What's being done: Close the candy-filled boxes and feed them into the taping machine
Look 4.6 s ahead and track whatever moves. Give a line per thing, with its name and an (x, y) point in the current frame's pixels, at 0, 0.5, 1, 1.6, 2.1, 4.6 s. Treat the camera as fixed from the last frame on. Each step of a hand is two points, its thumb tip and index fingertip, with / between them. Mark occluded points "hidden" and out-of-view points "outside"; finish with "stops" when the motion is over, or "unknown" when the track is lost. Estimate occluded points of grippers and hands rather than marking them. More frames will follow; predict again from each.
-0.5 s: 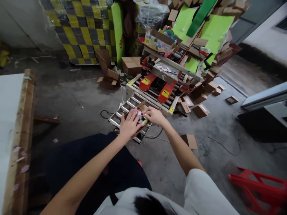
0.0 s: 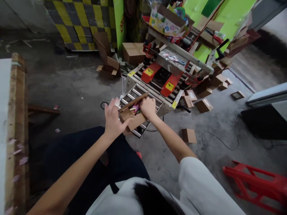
candy-filled cardboard box: (134, 113) (137, 113) (136, 118) (146, 97) hidden hidden
candy-filled cardboard box: hidden hidden hidden hidden outside (139, 113)
left hand: (131, 117)/(122, 101) (133, 119)/(132, 119) (133, 117)/(132, 111) (118, 117)/(118, 114) outside (129, 121)/(121, 109)
right hand: (141, 102)/(143, 102) (152, 102)/(154, 96) (138, 112)/(139, 102) (139, 105)/(145, 92) (136, 113)/(138, 107) (152, 104)/(153, 98)

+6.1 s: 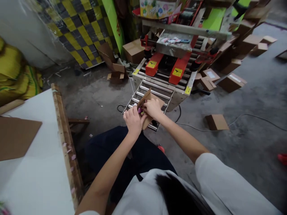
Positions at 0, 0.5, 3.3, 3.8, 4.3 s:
candy-filled cardboard box: (16, 137) (16, 137) hidden (56, 127) (145, 100)
left hand: (145, 112)/(135, 106) (146, 115)/(143, 116) unknown
right hand: (144, 107)/(144, 108) (153, 110)/(154, 102) unknown

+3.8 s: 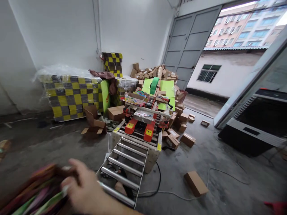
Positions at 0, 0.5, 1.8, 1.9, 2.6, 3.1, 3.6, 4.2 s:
candy-filled cardboard box: (43, 194) (126, 159) (125, 163) (124, 166) (124, 170) (122, 168) hidden hidden
right hand: (76, 172)/(78, 157) (135, 144)/(134, 141) (131, 150)/(130, 146) (128, 157)/(126, 151) (134, 151)/(133, 146) (121, 179)/(127, 160) unknown

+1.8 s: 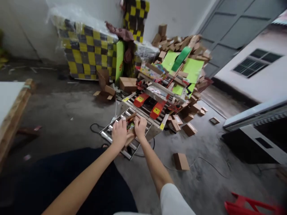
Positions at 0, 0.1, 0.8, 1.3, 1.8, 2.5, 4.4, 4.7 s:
candy-filled cardboard box: hidden hidden hidden hidden outside outside (125, 131) (129, 130)
left hand: (131, 132)/(125, 119) (131, 133)/(125, 120) (129, 134)/(129, 127) (126, 134)/(130, 133) (102, 144)/(106, 141) unknown
right hand: (135, 121)/(135, 117) (131, 126)/(131, 120) (138, 123)/(138, 118) (122, 140)/(130, 127) unknown

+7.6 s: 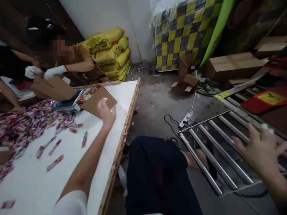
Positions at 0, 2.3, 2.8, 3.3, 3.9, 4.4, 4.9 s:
candy-filled cardboard box: (96, 100) (274, 173) (266, 175) (249, 169) (260, 171) (252, 169) (266, 180)
left hand: (116, 106)/(107, 100) (215, 156)/(202, 134) (241, 168)/(242, 150) (225, 163)/(238, 153) (223, 168)/(221, 157) (221, 164)/(222, 150) (227, 173)/(228, 156)
right hand: (238, 139)/(245, 124) outside (260, 161)/(254, 158) (243, 145)/(246, 144) (256, 159)/(268, 149) (223, 155)/(220, 154) (252, 164)/(237, 159)

